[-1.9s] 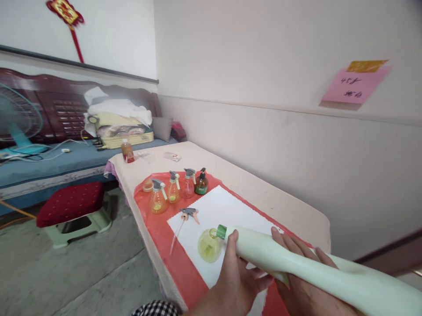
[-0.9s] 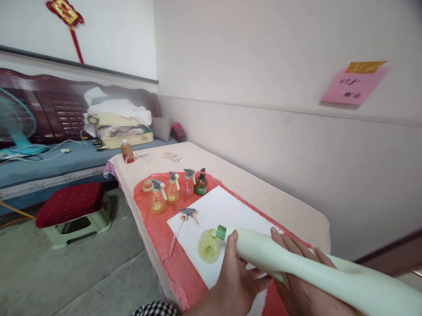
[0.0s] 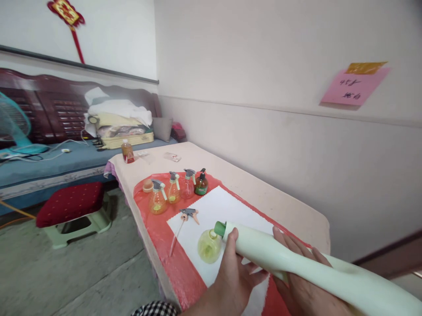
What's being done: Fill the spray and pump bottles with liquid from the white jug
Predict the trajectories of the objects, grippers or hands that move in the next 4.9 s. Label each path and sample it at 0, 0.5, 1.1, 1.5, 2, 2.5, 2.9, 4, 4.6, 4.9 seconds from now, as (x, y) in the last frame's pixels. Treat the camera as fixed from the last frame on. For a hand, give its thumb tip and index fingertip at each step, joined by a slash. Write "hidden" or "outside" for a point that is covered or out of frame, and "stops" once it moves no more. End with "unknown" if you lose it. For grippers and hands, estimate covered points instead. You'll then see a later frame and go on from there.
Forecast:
white detergent jug: (309, 272) (283, 250) (267, 236) (276, 236) (281, 232) stops
yellow translucent spray bottle: (210, 246) (210, 246) (210, 246) (210, 246) (210, 246) (210, 246) (210, 246) (217, 258) (227, 257) (238, 258)
grey spray head with orange trigger: (189, 214) (189, 214) (189, 214) (192, 214) (197, 182) (205, 187) (217, 211) (240, 233) (260, 247) (275, 252)
left hand: (233, 229)/(249, 233) (243, 224)/(244, 216) (188, 209)/(188, 210) (188, 217)/(188, 219) (202, 200)/(196, 194) (213, 205)/(203, 196) (215, 224)/(211, 219) (225, 263)/(234, 243) (230, 281)/(231, 246) (240, 284)/(239, 248)

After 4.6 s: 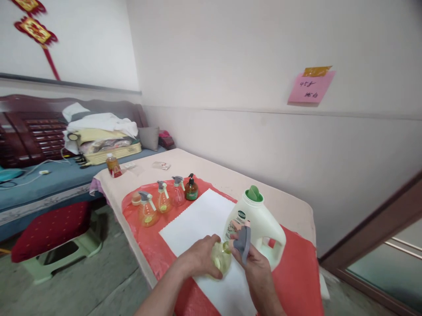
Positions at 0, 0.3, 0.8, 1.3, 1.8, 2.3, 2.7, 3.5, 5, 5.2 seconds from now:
yellow translucent spray bottle: (220, 259) (230, 258) (237, 262) (242, 258) (264, 264) (266, 260) (281, 269) (284, 270) (304, 228) (293, 232)
grey spray head with orange trigger: (243, 243) (255, 245) (263, 246) (272, 242) (298, 230) (316, 231) (332, 233) (334, 230) (325, 219) (310, 219)
left hand: (222, 282)/(221, 247) (229, 283)/(227, 247) (237, 291)/(233, 247) (239, 270)/(238, 241) (241, 249)/(242, 237) (279, 293)/(244, 237) (251, 254)/(266, 248) (282, 301)/(259, 244) (239, 239)/(218, 217) (238, 238)/(219, 218)
right hand: (233, 246)/(231, 236) (244, 252)/(241, 242) (253, 257)/(247, 246) (256, 251)/(252, 239) (284, 241)/(275, 235) (300, 240)/(282, 232) (315, 241)/(298, 236) (314, 244)/(293, 235) (307, 222)/(307, 222) (295, 223)/(297, 222)

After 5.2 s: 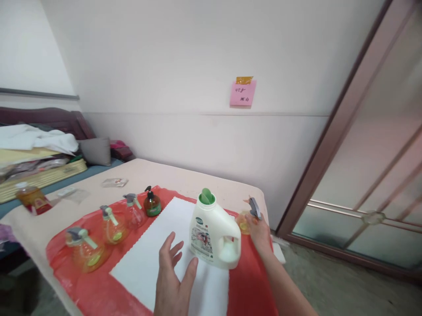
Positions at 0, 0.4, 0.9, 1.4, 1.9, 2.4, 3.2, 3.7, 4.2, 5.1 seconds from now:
grey spray head with orange trigger: (254, 208) (248, 202) stops
yellow translucent spray bottle: (90, 254) (90, 254) (88, 256) (105, 250) (169, 248) (173, 289) (161, 299) (171, 298) (166, 312) (176, 269)
grey spray head with pale green trigger: (78, 234) (78, 234) (76, 238) (90, 234) (128, 237) (137, 233) (132, 238) (151, 243) (149, 243) (76, 249)
left hand: (191, 252)/(173, 235) (187, 253)/(174, 233) (102, 238)/(82, 243) (99, 236)/(98, 242) (125, 247)/(132, 250) (127, 246)/(149, 241) (145, 243)/(150, 246) (159, 246)/(162, 246) (159, 253)/(165, 257) (89, 244)/(98, 248)
right hand: (247, 213)/(250, 210) (253, 216)/(259, 211) unknown

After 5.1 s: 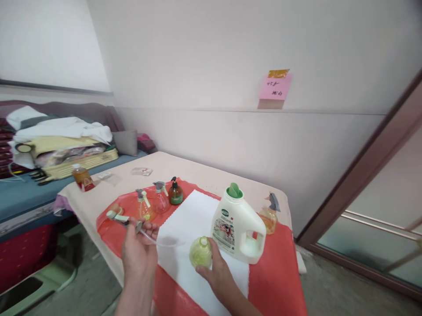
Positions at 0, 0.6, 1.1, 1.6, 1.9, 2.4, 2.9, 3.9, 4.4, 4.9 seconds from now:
white detergent jug: (237, 226) (237, 225) (247, 229) (290, 246) (289, 250) (282, 247) (280, 246) (276, 245) stops
grey spray head with pale green trigger: (124, 219) (130, 218) (134, 217) (140, 215) stops
left hand: (135, 217)/(141, 221) (140, 216)/(146, 220) (146, 215)/(151, 219) (149, 215)/(152, 219) stops
right hand: (203, 267)/(209, 238) (240, 236)/(246, 228) (239, 223)/(246, 211) (257, 244)/(267, 213) (255, 249)/(261, 217) (249, 246)/(251, 218) (248, 246)/(249, 219) (249, 244)/(248, 223) (248, 245)/(246, 226) (250, 244)/(244, 224)

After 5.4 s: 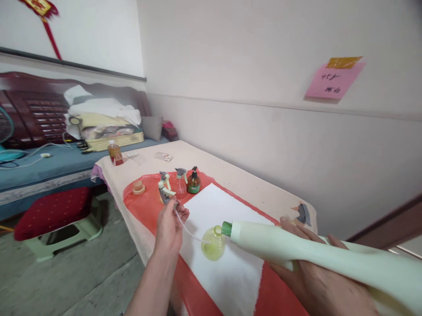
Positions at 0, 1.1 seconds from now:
right hand: (280, 251)/(278, 228) (307, 261)/(267, 238)

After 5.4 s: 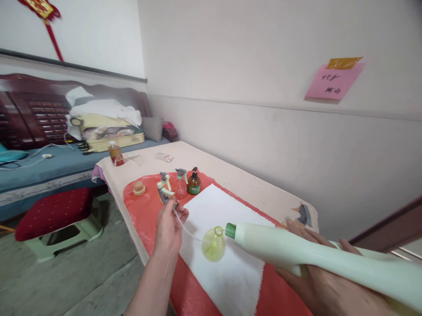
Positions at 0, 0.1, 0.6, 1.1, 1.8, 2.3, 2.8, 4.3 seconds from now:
white detergent jug: (322, 262) (323, 261) (285, 236) (265, 223) (264, 226) stops
yellow translucent spray bottle: (214, 245) (214, 245) (214, 245) (214, 245) (214, 245) (222, 243) (234, 242) (229, 251)
grey spray head with pale green trigger: (165, 194) (165, 194) (164, 195) (179, 197) (191, 200) (210, 201) (214, 205) (195, 197)
left hand: (175, 198)/(177, 201) (175, 198)/(176, 201) (174, 198)/(176, 202) (187, 197)/(191, 197) (201, 200)/(201, 205) (218, 207)/(214, 209) (221, 209)/(225, 211) (206, 206)/(207, 210)

